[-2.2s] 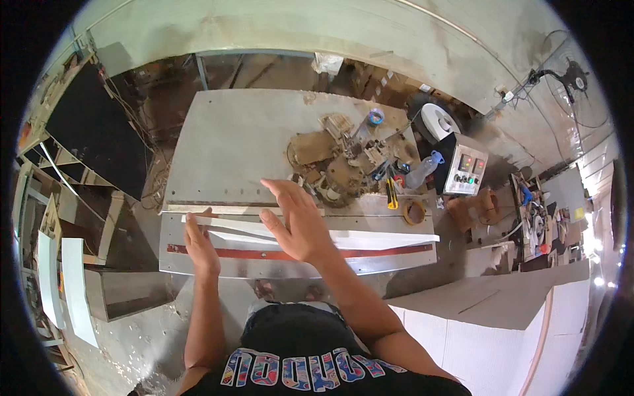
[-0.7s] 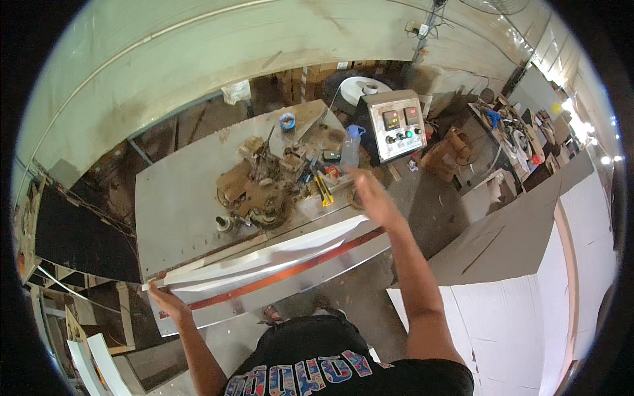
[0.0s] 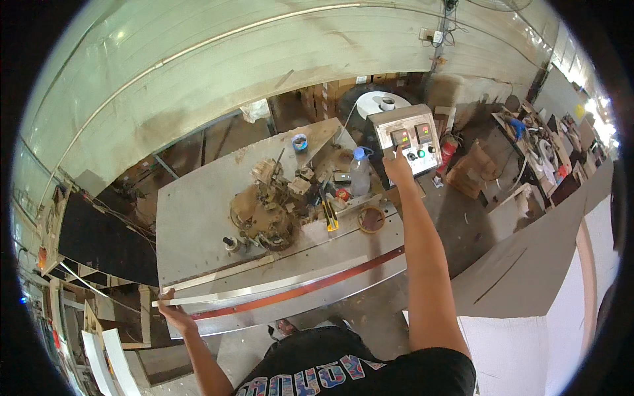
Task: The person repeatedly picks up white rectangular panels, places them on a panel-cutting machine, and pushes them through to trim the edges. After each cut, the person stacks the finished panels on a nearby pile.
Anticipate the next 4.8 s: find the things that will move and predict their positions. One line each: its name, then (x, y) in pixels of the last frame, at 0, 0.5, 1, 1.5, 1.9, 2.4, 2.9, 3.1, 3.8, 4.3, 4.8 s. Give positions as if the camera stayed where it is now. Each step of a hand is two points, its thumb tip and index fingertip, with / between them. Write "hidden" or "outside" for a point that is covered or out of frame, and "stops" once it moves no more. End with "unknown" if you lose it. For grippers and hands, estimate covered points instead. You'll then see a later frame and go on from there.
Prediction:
white notched rectangular panel: (272, 288) (276, 290) (284, 288) (299, 353) outside outside outside outside outside outside outside
left hand: (157, 304)/(166, 293) (168, 306)/(178, 299) (213, 298)/(209, 295) (244, 299)/(245, 276) (319, 364)/(327, 346) outside outside outside outside outside outside
right hand: (384, 158)/(401, 147) (389, 209)/(383, 206) (377, 276)/(370, 272) outside outside outside outside outside outside outside outside

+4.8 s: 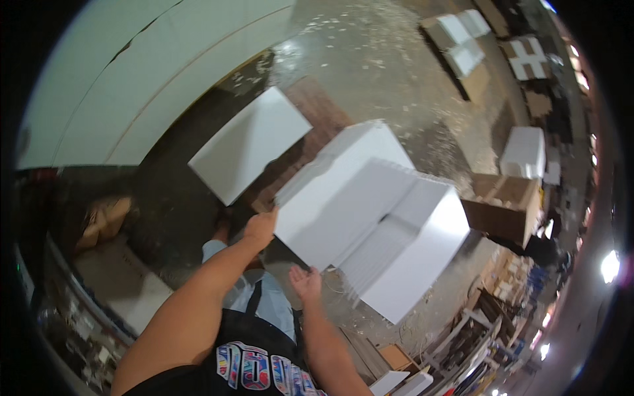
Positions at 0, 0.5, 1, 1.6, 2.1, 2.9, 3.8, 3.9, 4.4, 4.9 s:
white notched rectangular panel: (342, 196) (345, 194) (347, 193) (347, 191) (348, 191) (357, 186) stops
white notched rectangular panel: (250, 145) (250, 145) (250, 145) (250, 145) (250, 145) (250, 145) (250, 148) (250, 149) (247, 145) (243, 175)
left hand: (273, 228)/(274, 209) (277, 226)/(280, 213) (280, 223)/(283, 211) (282, 219)/(281, 217) (281, 219)/(280, 218) (207, 208)/(198, 197) (203, 187)/(196, 174) (204, 186)/(197, 176) (195, 173)/(195, 176) (209, 217)/(215, 218)
right hand: (312, 267)/(302, 269) (329, 261)/(317, 262) (330, 257)/(320, 262) (332, 254)/(323, 258) (327, 256)/(320, 257) (258, 252)/(262, 250) (249, 200)/(251, 206) (250, 201)/(251, 207) (255, 213)/(248, 213) (248, 188)/(242, 188)

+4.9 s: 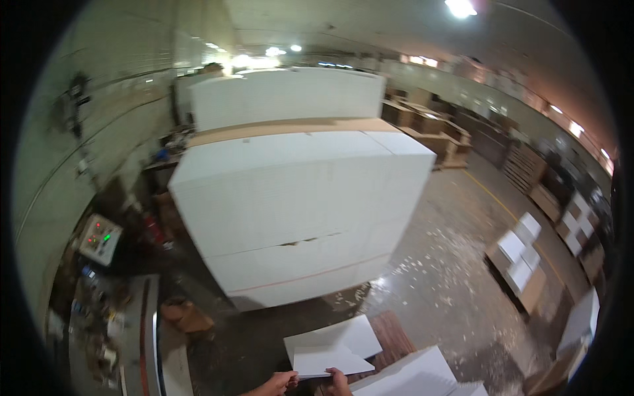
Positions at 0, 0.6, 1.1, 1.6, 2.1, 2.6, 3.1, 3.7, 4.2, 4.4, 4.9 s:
white notched rectangular panel: (329, 360) (234, 330) (190, 388) outside outside outside (164, 367) (156, 344) (154, 361) (154, 367) (159, 386)
left hand: (294, 372)/(296, 376) (205, 358)/(211, 359) outside outside outside unknown
right hand: (331, 368)/(326, 367) (309, 351)/(305, 343) (220, 336)/(221, 342) (164, 356)/(170, 360) (164, 353)/(172, 359) (177, 368)/(188, 371) (184, 318)/(189, 318) (173, 293)/(171, 286) (160, 307)/(156, 298) (159, 315)/(158, 306) (165, 336)/(163, 325)

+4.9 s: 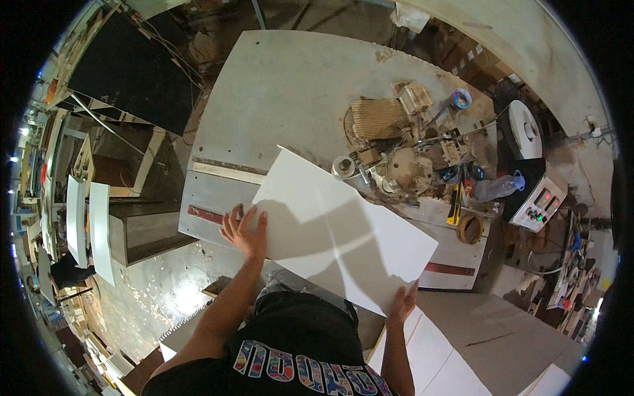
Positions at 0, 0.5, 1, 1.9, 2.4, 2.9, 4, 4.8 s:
white notched rectangular panel: (340, 230) (308, 213) (288, 203) (255, 190) (238, 180) (233, 169) (314, 234) (341, 240)
left hand: (264, 216)/(254, 209) (305, 241)/(282, 222) (268, 220)/(248, 206) (200, 185)/(173, 177) (181, 190)/(167, 195) (151, 203)/(164, 196) (191, 194)/(203, 181) (173, 196)/(198, 179)
right hand: (400, 288)/(415, 278) (358, 288)/(397, 276) (331, 289)/(358, 256) (292, 272)/(314, 230) (288, 240)/(306, 200) (336, 188)/(330, 179) (437, 246)/(433, 236) (487, 276)/(488, 267)

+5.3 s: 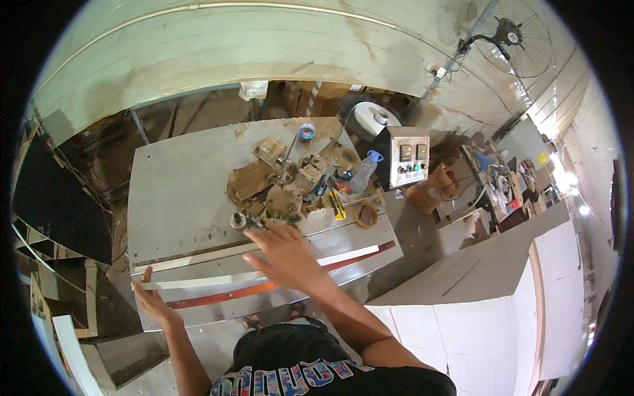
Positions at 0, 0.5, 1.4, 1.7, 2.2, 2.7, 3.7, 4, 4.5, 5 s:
white notched rectangular panel: (256, 277) (250, 281) (240, 273) (240, 276) (280, 276) (262, 248) outside outside outside outside
left hand: (132, 284)/(144, 269) (131, 285)/(143, 271) (123, 276)/(131, 265) (124, 276)/(135, 264) (154, 261)/(153, 253) (174, 243)/(178, 228) (357, 351)/(353, 349) (355, 370)/(349, 366) (360, 393)/(356, 391) (347, 368)/(342, 364)
right hand: (248, 257)/(250, 225) (323, 228)/(330, 210) (385, 169)/(399, 160) (386, 173)/(398, 163) (343, 247)/(332, 253) (362, 289)/(344, 287) outside outside outside outside

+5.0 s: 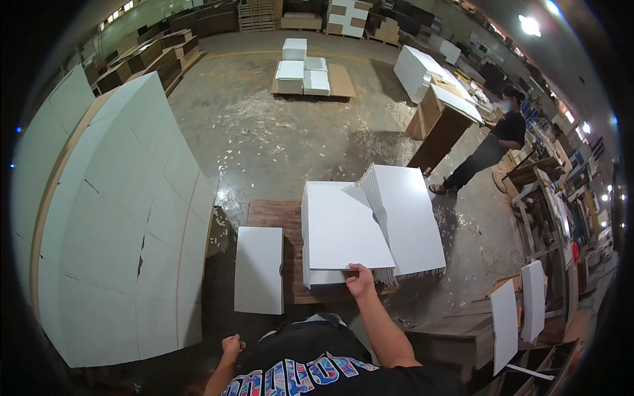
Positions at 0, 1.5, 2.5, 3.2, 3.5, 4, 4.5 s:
white notched rectangular panel: (345, 226) (336, 239) (337, 236) (338, 235) stops
left hand: (238, 335)/(242, 341) (262, 354)/(259, 354) (267, 353)/(263, 352) (267, 352)/(263, 351) (268, 354)/(265, 353) (269, 355)/(264, 354) (242, 331)/(240, 332)
right hand: (351, 266)/(353, 265) (335, 295)/(333, 292) (340, 288)/(352, 287) (340, 284)/(353, 285) (341, 282)/(352, 284) (344, 282)/(349, 282) (321, 306)/(322, 307)

